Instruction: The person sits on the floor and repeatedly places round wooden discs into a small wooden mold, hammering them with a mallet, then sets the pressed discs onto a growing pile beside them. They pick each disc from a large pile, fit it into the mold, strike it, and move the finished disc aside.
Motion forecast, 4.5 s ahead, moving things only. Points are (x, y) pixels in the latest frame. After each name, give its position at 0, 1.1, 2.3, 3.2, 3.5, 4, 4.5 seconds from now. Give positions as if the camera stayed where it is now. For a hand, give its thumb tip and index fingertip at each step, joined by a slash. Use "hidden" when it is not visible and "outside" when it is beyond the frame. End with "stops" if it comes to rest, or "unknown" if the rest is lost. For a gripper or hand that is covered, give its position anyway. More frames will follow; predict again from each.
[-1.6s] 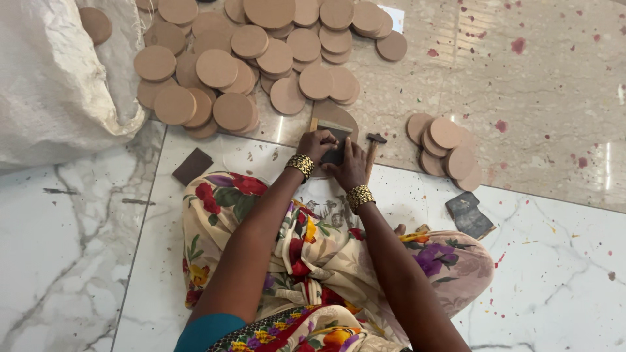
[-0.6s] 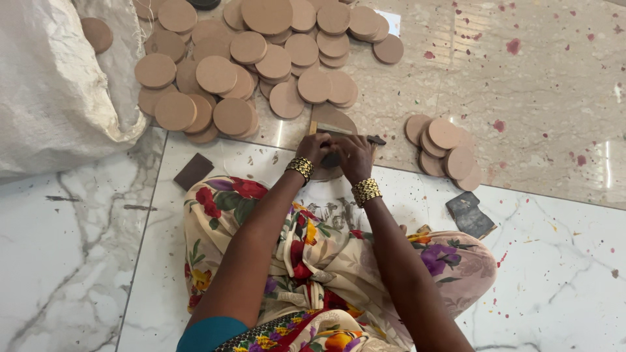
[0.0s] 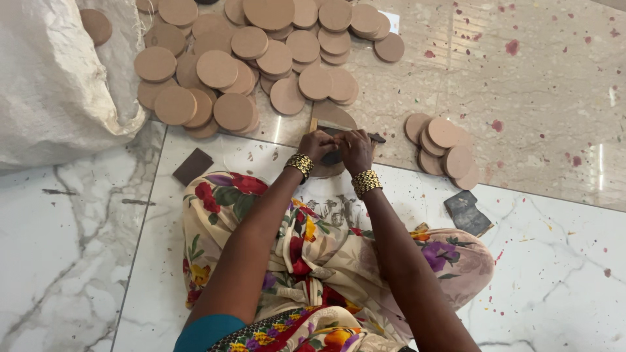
small wooden-handled hammer: (374, 151) (376, 154) (353, 154) (350, 156) (370, 154) (362, 157) (362, 157)
left hand: (341, 145)/(339, 139) (341, 142)/(341, 137) (342, 143)/(340, 138) (343, 143)/(340, 140) (343, 144)/(340, 138) (317, 135)/(320, 126) (318, 132)/(316, 128)
right hand: (336, 136)/(336, 135) (369, 160)/(368, 164) (355, 170)/(362, 161) (355, 171)/(361, 163) (371, 162)/(373, 160) (340, 153)/(365, 133) (323, 147)/(348, 127)

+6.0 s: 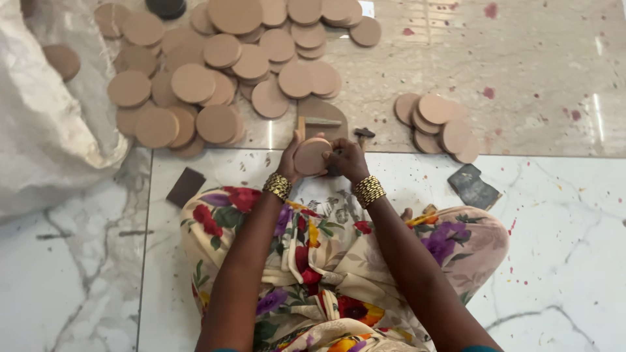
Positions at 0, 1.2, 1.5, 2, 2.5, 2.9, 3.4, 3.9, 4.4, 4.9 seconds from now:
black round template with nail: (335, 159) (341, 166) (341, 166) (343, 172) (339, 180) (332, 180) (335, 174) (324, 142) stops
round tan wooden disc: (312, 156) (447, 118) stops
round tan wooden disc: (295, 79) (297, 84) (308, 90) (356, 133) (324, 142) (324, 142) (324, 142) hidden hidden hidden
left hand: (293, 128)/(324, 131) (299, 135)/(307, 134) (331, 157)/(326, 145) (343, 173)/(343, 172) (339, 182)/(340, 176) (304, 143)/(305, 139) (325, 160)/(321, 158) (302, 140)/(303, 131) (311, 148)/(308, 133) (316, 151)/(314, 134)
right hand: (322, 151)/(325, 147) (286, 106)/(298, 51) (294, 109)/(309, 63) (342, 145)/(360, 116) (342, 146)/(341, 137) (324, 196)/(338, 154) (333, 173)/(338, 156) (325, 139)/(326, 123) (329, 140)/(326, 126) (327, 146)/(323, 133)

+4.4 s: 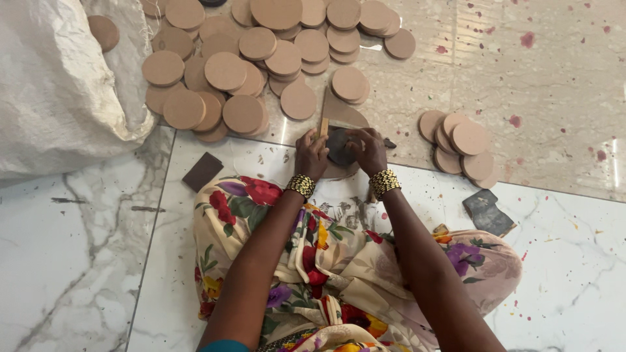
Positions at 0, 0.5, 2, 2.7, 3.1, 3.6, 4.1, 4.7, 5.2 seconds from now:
small wooden-handled hammer: (384, 156) (384, 156) (384, 156) (384, 156) (384, 156) (384, 156) (381, 156) (365, 155) (381, 145)
left hand: (328, 148)/(328, 134) (332, 153)/(333, 136) (345, 139)/(348, 132) (349, 144)/(348, 136) (346, 141)/(346, 137) (348, 140)/(347, 137) stops
right hand: (347, 143)/(346, 129) (344, 149)/(342, 136) (343, 133)/(344, 132) (351, 148)/(355, 143) (346, 138)/(346, 131) (347, 136)/(347, 131) (367, 159)/(364, 165) (368, 170)/(374, 153) (381, 169)/(391, 150)

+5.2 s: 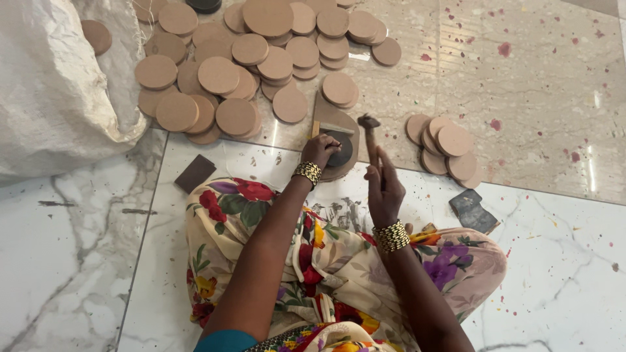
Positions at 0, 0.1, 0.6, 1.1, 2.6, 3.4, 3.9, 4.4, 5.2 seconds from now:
small wooden-handled hammer: (372, 145) (377, 147) (377, 155) stops
black round template with nail: (336, 150) (336, 149) (337, 149) (335, 148) (346, 151) (347, 159) stops
round tan wooden disc: hidden hidden hidden hidden (314, 142) (390, 125) (459, 158) stops
round tan wooden disc: (338, 88) (338, 88) (338, 88) (338, 88) (338, 88) (338, 88) (338, 88) (339, 88) (325, 135)
left hand: (343, 146)/(340, 142) (343, 147)/(340, 143) (343, 146)/(340, 142) (316, 133)/(321, 127) (299, 125)/(320, 117) (322, 132)/(321, 123) (324, 133)/(323, 126) (327, 143)/(326, 136) (315, 134)/(315, 130)
right hand: (372, 171)/(381, 152) (374, 172)/(383, 154) (377, 164)/(378, 155) (330, 160)/(354, 131) (333, 160)/(352, 144) (399, 130)/(400, 127) (420, 131)/(413, 127) (334, 91)/(356, 76) (351, 129)/(348, 120)

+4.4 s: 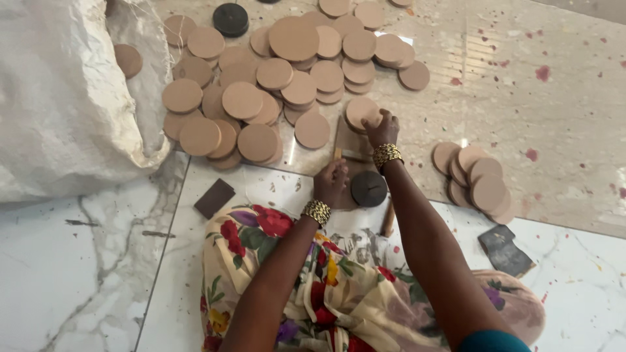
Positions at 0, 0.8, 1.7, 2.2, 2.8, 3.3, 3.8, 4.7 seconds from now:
black round template with nail: (368, 188) (368, 188) (391, 168) (355, 172) stops
round tan wooden disc: (362, 112) (346, 159) (357, 171) hidden hidden hidden hidden hidden
left hand: (348, 165)/(346, 158) (335, 156)/(335, 151) (349, 176)/(339, 161) (331, 164)/(332, 153) (334, 168)/(340, 152) (335, 170)/(342, 152) (336, 172)/(345, 156) (346, 175)/(349, 165)
right hand: (357, 113)/(380, 98) (373, 153)/(370, 143) (376, 174)/(396, 153) (341, 184)/(358, 152) (362, 182)/(374, 160) (351, 193)/(371, 156) (351, 192)/(369, 158) (362, 166)/(361, 163)

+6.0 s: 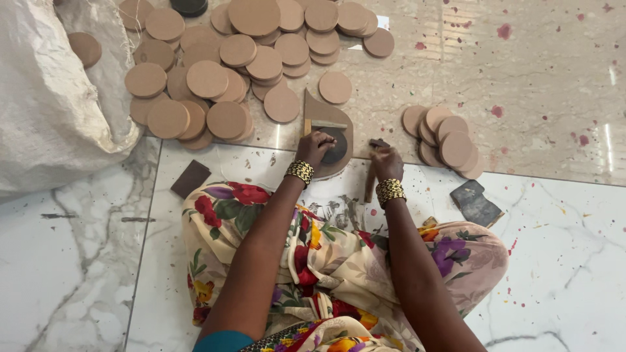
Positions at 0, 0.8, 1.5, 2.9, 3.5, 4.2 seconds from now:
small wooden-handled hammer: (374, 166) (355, 152) (366, 136) (370, 165) stops
black round template with nail: (331, 146) (332, 146) (332, 146) (325, 143) (332, 144) (354, 140)
round tan wooden disc: hidden hidden hidden hidden (326, 148) (311, 143)
left hand: (337, 142)/(336, 138) (338, 140)/(336, 136) (339, 140)/(336, 136) (311, 141)/(315, 131) (321, 133)/(333, 129) (292, 127)/(316, 123)
right hand: (369, 151)/(380, 150) (353, 169)/(360, 152) (364, 163)/(374, 144) (314, 160)/(331, 118) (333, 151)/(341, 131) (355, 137)/(354, 125)

